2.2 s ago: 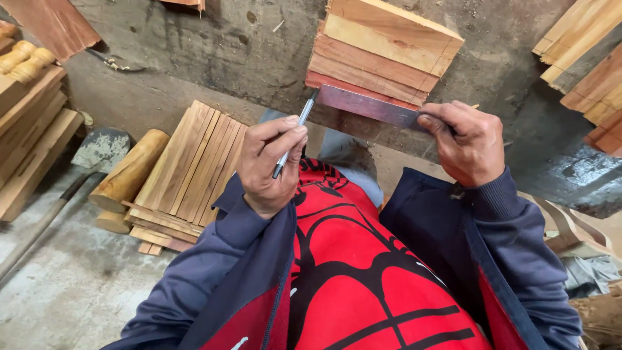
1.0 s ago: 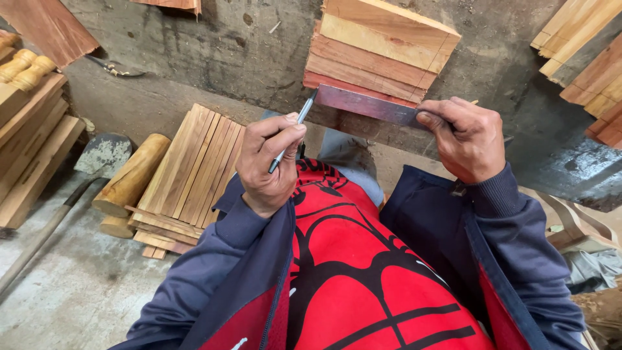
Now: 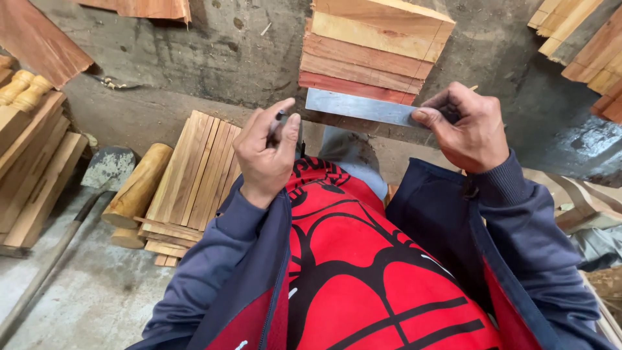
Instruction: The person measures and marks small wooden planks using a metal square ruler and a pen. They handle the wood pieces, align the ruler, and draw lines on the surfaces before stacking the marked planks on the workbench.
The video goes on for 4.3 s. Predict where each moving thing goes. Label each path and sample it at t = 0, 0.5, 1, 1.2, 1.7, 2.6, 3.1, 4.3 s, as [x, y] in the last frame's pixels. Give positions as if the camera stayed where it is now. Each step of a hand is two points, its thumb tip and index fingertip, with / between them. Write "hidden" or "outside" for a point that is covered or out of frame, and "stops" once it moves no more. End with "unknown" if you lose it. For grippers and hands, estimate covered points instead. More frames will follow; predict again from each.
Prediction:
metal try square: [364, 108] [359, 108] [357, 107] [359, 105] [357, 104] [357, 105] [359, 104] [422, 74]
silver pen: [277, 122] [289, 119] [288, 119] [289, 119] [287, 116] [257, 118] [259, 138] [261, 184]
left hand: [294, 117]/[290, 101] [298, 115]/[296, 91] [296, 115]/[294, 92] [295, 115]/[294, 91] [294, 113]/[294, 90] [264, 111]/[269, 89] [272, 134]/[268, 121] [270, 177]/[290, 147]
right hand: [416, 110]/[427, 115] [410, 112]/[423, 114] [406, 112]/[429, 116] [408, 110]/[429, 115] [408, 109]/[426, 114] [407, 107]/[426, 112] [407, 106]/[435, 109] [471, 96]/[465, 99]

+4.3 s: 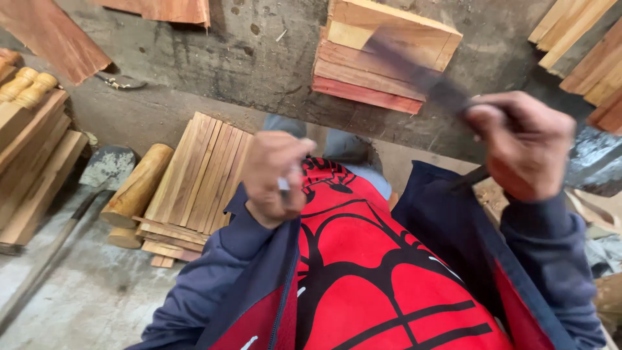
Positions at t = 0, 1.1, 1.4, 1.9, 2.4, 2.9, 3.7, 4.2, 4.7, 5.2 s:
metal try square: [432, 83] [373, 83] [349, 72] [348, 72] [354, 53] [352, 55] [351, 62] [351, 59] [350, 62] [349, 64]
silver pen: [283, 181] [452, 185] [410, 142] [412, 127] [458, 55] [422, 29] [426, 31] [416, 13] [406, 28] [412, 32]
left hand: [293, 174]/[310, 147] [365, 137]/[361, 141] [357, 116]/[355, 119] [359, 108]/[357, 107] [359, 112]/[355, 103] stops
right hand: [479, 104]/[472, 106] [449, 198]/[440, 170] [379, 158]/[400, 132] [381, 141]/[399, 123] [424, 72]/[451, 28] [396, 51]/[401, 20] [411, 30]/[411, 27] [385, 47]/[398, 3] [369, 88]/[393, 24] [402, 45]/[399, 12]

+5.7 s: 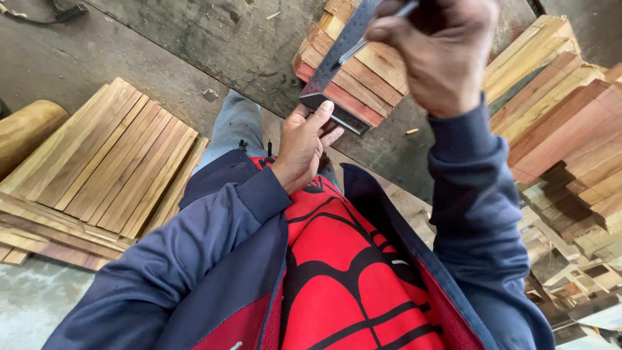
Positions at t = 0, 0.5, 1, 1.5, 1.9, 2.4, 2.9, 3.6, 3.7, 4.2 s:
metal try square: [330, 63] [316, 83] [329, 61] [332, 57] [332, 59] [326, 60] [322, 57] stops
silver pen: [374, 34] [320, 49] [344, 72] [363, 92] [377, 105] [362, 114] stops
left hand: [329, 105]/[328, 96] [327, 105]/[327, 99] [326, 105]/[326, 95] [330, 97]/[326, 101] [329, 101]/[327, 100] [326, 97]/[323, 95] [321, 96]/[320, 94] stops
right hand: [359, 23]/[388, 12] [302, 55]/[308, 33] unknown

